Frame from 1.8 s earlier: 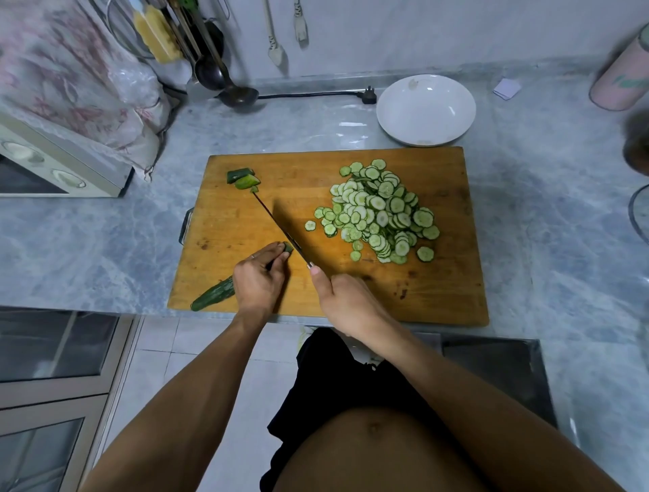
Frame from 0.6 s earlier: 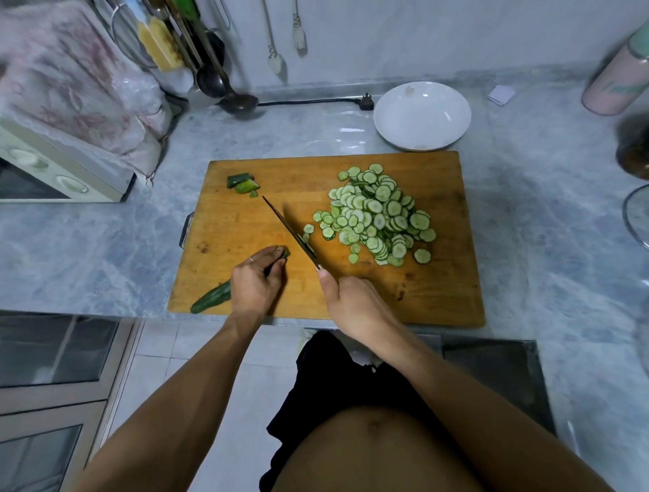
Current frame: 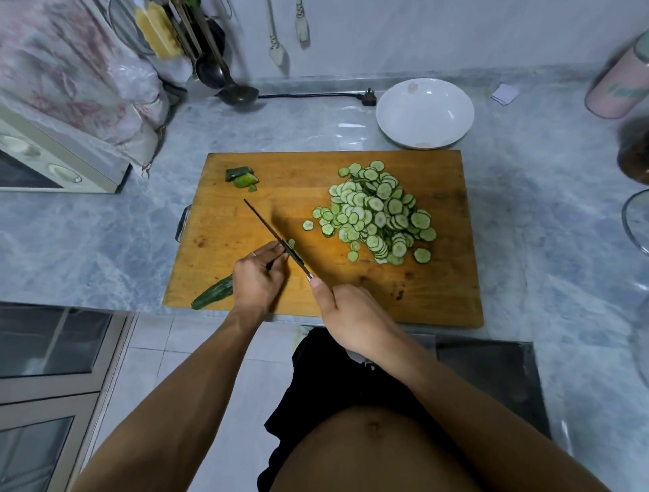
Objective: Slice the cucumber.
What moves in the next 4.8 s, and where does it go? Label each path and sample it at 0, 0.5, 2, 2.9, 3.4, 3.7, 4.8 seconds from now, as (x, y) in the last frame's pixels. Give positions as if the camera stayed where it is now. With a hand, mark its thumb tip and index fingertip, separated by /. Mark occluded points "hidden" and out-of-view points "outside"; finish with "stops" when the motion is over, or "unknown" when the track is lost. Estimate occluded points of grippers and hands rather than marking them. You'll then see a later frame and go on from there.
kitchen cleaver: (286, 248) (283, 242) (289, 237) (282, 249) (284, 240) (301, 236) (268, 246)
right hand: (311, 276)/(334, 321) (304, 266)/(319, 311) (311, 263)/(325, 309) (305, 277)/(327, 322) (305, 265)/(322, 311) (324, 261)/(340, 310) (287, 276)/(305, 323)

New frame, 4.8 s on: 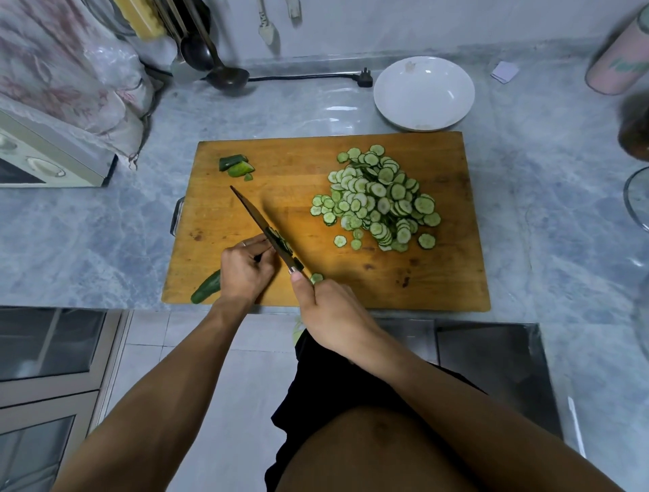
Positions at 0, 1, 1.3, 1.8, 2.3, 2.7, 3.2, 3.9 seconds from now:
kitchen cleaver: (272, 237) (324, 217) (339, 217) (358, 257) (371, 255) (365, 262) (342, 250) (272, 229)
long green cucumber: (233, 271) (234, 270) (230, 264) (230, 264) (230, 264) (230, 264) (230, 264) (225, 261)
left hand: (268, 250)/(276, 250) (273, 255)/(274, 238) (294, 254)/(299, 244) (336, 248)/(346, 240) (332, 241)/(350, 235) (317, 240)/(342, 238) (252, 237)/(269, 219) (267, 246)/(269, 238)
right hand: (293, 268)/(313, 315) (342, 226)/(351, 275) (369, 229)/(383, 276) (377, 278)/(408, 278) (385, 281)/(414, 282) (379, 288)/(408, 284) (371, 279)/(400, 300) (308, 253)/(319, 294)

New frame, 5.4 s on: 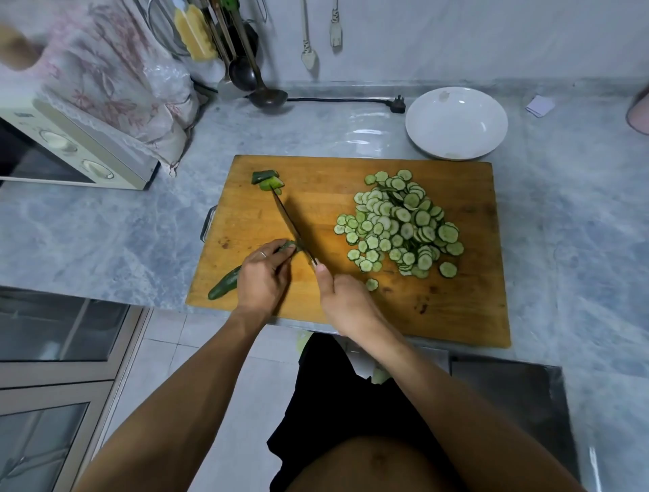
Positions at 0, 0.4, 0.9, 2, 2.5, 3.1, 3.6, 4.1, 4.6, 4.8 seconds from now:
kitchen cleaver: (297, 235) (335, 239) (316, 261) (308, 257) (304, 252) (302, 255) (302, 250) stops
long green cucumber: (249, 270) (271, 286) (270, 287) stops
left hand: (283, 265)/(292, 250) (305, 268)/(307, 256) (308, 271)/(310, 265) (304, 273)/(308, 269) stops
right hand: (317, 262)/(326, 305) (356, 265)/(364, 314) (344, 292)/(359, 333) (333, 290)/(347, 331) (326, 285)/(340, 327) (327, 289)/(338, 326) (323, 280)/(337, 321) (328, 287)/(343, 328) (321, 277)/(338, 321) (323, 280)/(334, 323)

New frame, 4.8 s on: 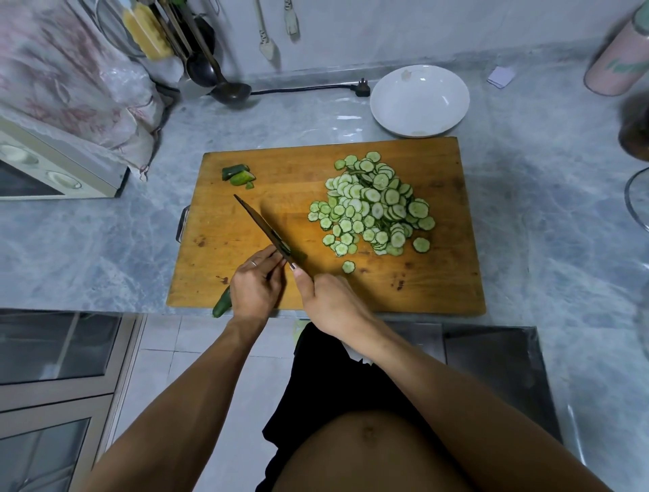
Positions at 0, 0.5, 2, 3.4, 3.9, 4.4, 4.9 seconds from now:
kitchen cleaver: (272, 236) (265, 245) (294, 230) (279, 238) (270, 248) (268, 241) (270, 248)
right hand: (295, 265)/(310, 306) (292, 278)/(312, 319) (313, 254)/(322, 300) (302, 267)/(316, 309) (296, 278)/(312, 321) (290, 271)/(304, 311) (296, 278)/(312, 320)

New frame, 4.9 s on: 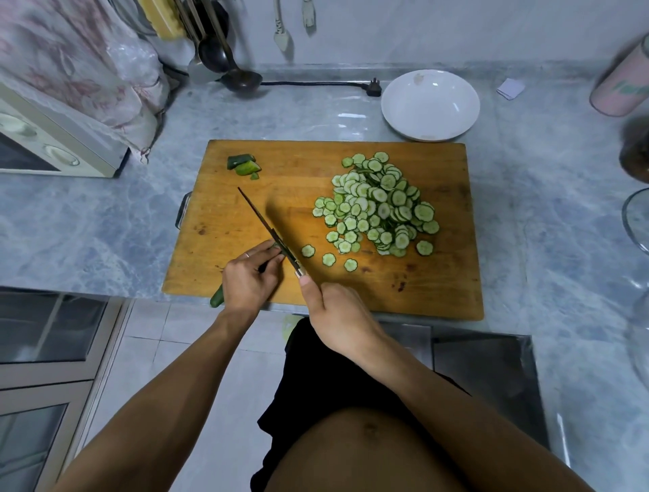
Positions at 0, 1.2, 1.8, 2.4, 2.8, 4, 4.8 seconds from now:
kitchen cleaver: (277, 239) (291, 229) (271, 240) (286, 231) (271, 236) (274, 234) (271, 244)
right hand: (301, 272)/(315, 315) (312, 257)/(322, 301) (297, 276)/(311, 320) (303, 258)/(310, 302) (298, 269)/(313, 315) (294, 265)/(302, 305) (299, 279)/(311, 320)

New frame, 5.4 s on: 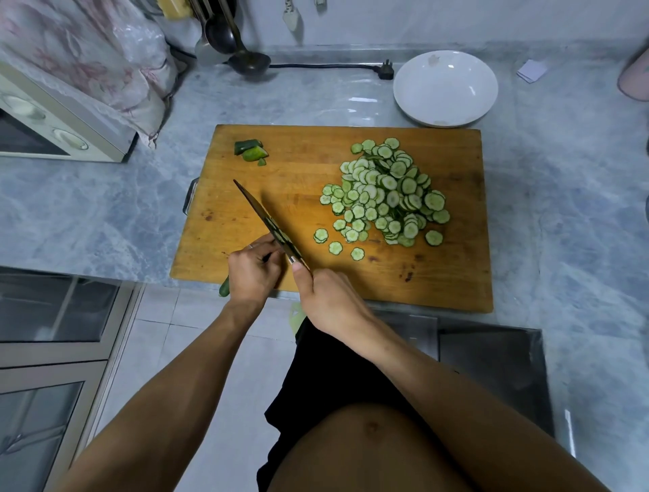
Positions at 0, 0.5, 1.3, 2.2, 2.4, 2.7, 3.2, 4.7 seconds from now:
kitchen cleaver: (272, 226) (296, 219) (281, 229) (273, 225) (280, 224) (316, 216) (357, 209) (370, 224)
left hand: (271, 253)/(278, 255) (278, 254)/(281, 244) (278, 254)/(282, 245) (273, 253)/(279, 245) (278, 251)/(278, 242) (277, 249)/(278, 237) (341, 222)/(344, 218) (349, 189)/(374, 176)
right hand: (293, 259)/(308, 302) (315, 249)/(328, 292) (305, 254)/(320, 302) (295, 253)/(310, 298) (301, 249)/(315, 295) (338, 235)/(346, 281) (376, 238)/(404, 242) (388, 255)/(419, 261)

